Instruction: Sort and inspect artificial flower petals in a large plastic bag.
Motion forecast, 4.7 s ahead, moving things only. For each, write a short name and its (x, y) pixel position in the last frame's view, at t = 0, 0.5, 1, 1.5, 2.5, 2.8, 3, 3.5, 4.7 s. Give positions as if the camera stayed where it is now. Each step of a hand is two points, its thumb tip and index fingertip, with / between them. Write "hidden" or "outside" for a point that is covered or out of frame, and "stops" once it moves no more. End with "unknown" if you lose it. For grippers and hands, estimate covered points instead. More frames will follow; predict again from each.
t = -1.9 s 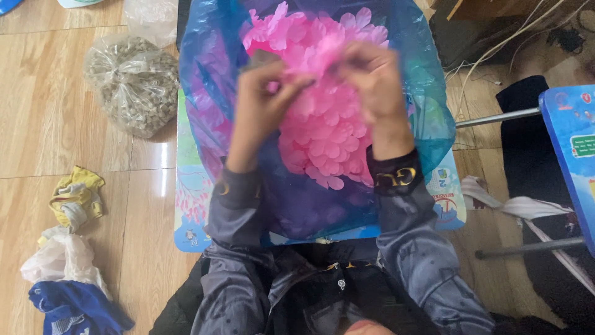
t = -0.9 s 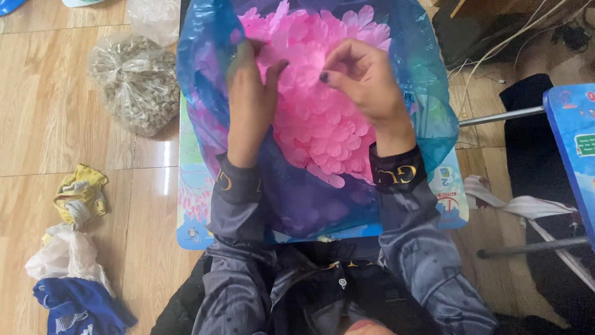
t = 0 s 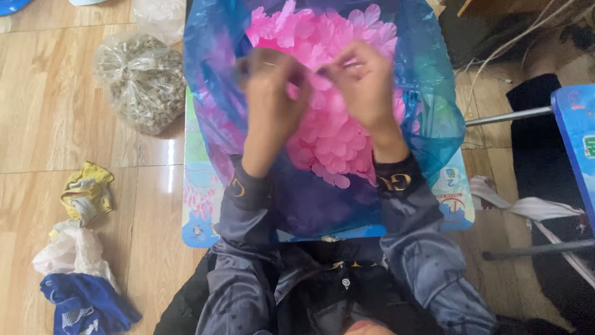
blue plastic bag of pink petals: (321, 116) (316, 116) (333, 119) (326, 119) (328, 117) (328, 116) (324, 115) (326, 121) (329, 126)
left hand: (294, 76)/(295, 76) (378, 143)/(388, 104) (322, 132)/(334, 91) (381, 141)/(386, 129) (385, 160)/(393, 130) (374, 148)/(371, 127) (390, 180)/(386, 151) (346, 220)/(345, 205) (329, 241)/(325, 241)
right hand: (323, 65)/(333, 66) (398, 62)/(391, 49) (451, 140)/(443, 89) (400, 131)/(391, 123) (395, 140)/(398, 135) (386, 171)/(387, 149) (376, 180)/(385, 162) (377, 178)/(385, 164) (330, 203)/(338, 205)

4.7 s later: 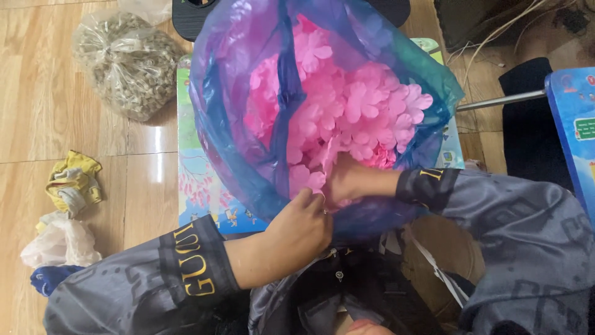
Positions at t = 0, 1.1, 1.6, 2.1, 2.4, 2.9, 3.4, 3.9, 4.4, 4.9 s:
blue plastic bag of pink petals: (321, 112) (314, 131) (317, 119) (321, 121) stops
stack of pink fabric petals: hidden hidden hidden (307, 115) (319, 129) (325, 111) (314, 104) (310, 84) (313, 96) (342, 89)
left hand: (323, 230)/(318, 230) (296, 280)/(292, 283) (258, 177)/(245, 170) (270, 122)/(270, 109) (279, 121)/(276, 100) (331, 136)/(317, 109) (310, 109)/(296, 102) (303, 91)/(290, 89) (317, 91)/(291, 112) (293, 79)/(272, 107)
right hand: (323, 191)/(331, 192) (266, 116)/(253, 95) (279, 132)/(267, 101) (308, 140)/(292, 94) (321, 156)/(311, 114) (334, 129)/(314, 92) (330, 123)/(322, 98) (315, 103)/(318, 105) (315, 102)/(311, 68) (362, 81)/(350, 84)

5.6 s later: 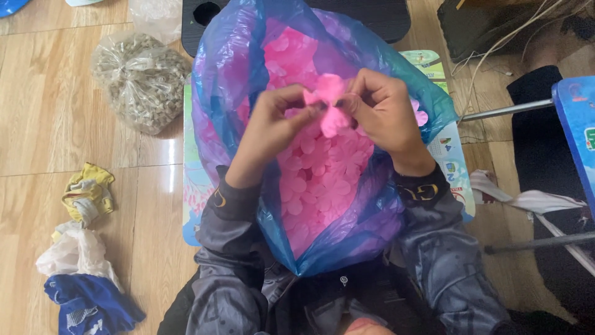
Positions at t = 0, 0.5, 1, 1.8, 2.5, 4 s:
stack of pink fabric petals: (328, 103) (270, 67) (318, 81) (328, 100) (326, 96) (315, 90)
left hand: (323, 111)/(320, 111) (281, 75)/(271, 63) (316, 93)/(306, 115) (302, 77)/(284, 106) (291, 115)/(306, 74) (322, 104)/(283, 113)
right hand: (333, 94)/(345, 110) (334, 100)/(333, 109) (320, 112)/(320, 108) (329, 102)/(341, 107) (334, 101)/(329, 100) (318, 107)/(333, 100)

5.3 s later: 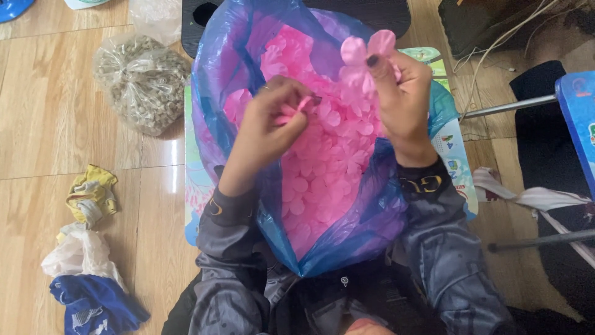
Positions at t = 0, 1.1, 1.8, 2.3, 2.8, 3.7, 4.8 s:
stack of pink fabric petals: (294, 110) (292, 94) (306, 103) (306, 110) (300, 112) (319, 101) (290, 112)
left hand: (310, 113)/(302, 118) (291, 97)/(292, 94) (311, 105)/(307, 109) (322, 118)/(287, 121) (312, 121)/(292, 122) (313, 108)/(310, 111) (318, 110)/(317, 93)
right hand: (365, 61)/(364, 87) (346, 114)/(353, 91) (339, 113)/(347, 96) (333, 102)/(344, 106) (323, 140)/(333, 107) (346, 82)/(355, 97) (325, 120)/(320, 104)

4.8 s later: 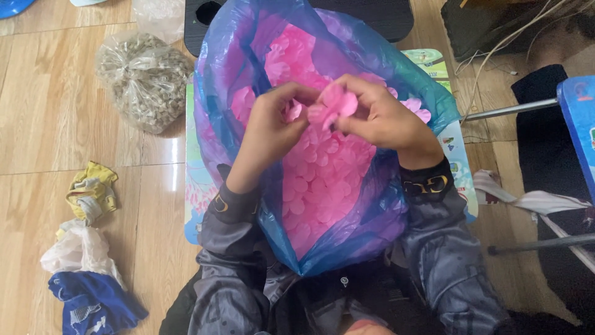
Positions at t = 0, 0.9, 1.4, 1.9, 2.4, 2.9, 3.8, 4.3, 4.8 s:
stack of pink fabric petals: (294, 111) (307, 116) (295, 109) (306, 109) (318, 110) (302, 106) (296, 100) (321, 107) (322, 95)
left hand: (321, 109)/(321, 92) (309, 91)/(296, 104) (327, 119)/(304, 117) (321, 95)/(302, 55) (317, 116)/(333, 94) (307, 109)/(312, 94) (298, 100)/(306, 95) (314, 107)/(312, 109) (309, 97)/(316, 93)
right hand: (329, 119)/(324, 103) (322, 123)/(315, 109) (338, 95)/(342, 100) (311, 133)/(316, 103) (328, 104)/(327, 103) (348, 103)/(348, 105) (332, 121)/(329, 83) (325, 114)/(326, 87) (361, 84)/(332, 73)

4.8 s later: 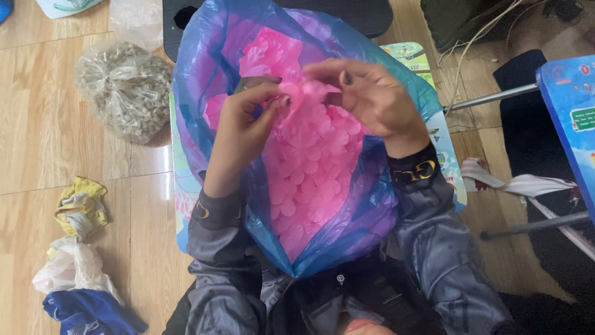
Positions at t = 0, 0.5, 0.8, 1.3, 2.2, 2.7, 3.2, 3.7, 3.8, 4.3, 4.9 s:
blue plastic bag of pink petals: (299, 134) (299, 134) (299, 134) (299, 134) (299, 134) (299, 134) (292, 127) (300, 126) (297, 123) (293, 118) (284, 122)
stack of pink fabric petals: (299, 95) (325, 85) (311, 98) (303, 106) (356, 102) (344, 78) hidden hidden hidden hidden hidden
left hand: (288, 98)/(294, 94) (272, 98)/(277, 102) (295, 108)/(284, 68) (288, 122)/(277, 118) (289, 123)/(277, 126) (265, 98)/(252, 90) (300, 202)/(314, 138) (323, 181)/(343, 147) (308, 164)/(319, 141) (281, 157)/(290, 132) (284, 158)/(294, 123)
right hand: (336, 82)/(308, 73) (341, 80)/(333, 80) (321, 98)/(319, 98) (310, 113)/(322, 115) (327, 122)/(362, 122) (329, 90)/(348, 86) (347, 95)/(343, 70) (347, 152)/(347, 144) (354, 176)/(351, 163) (347, 184)/(343, 166) (330, 200)/(310, 183)

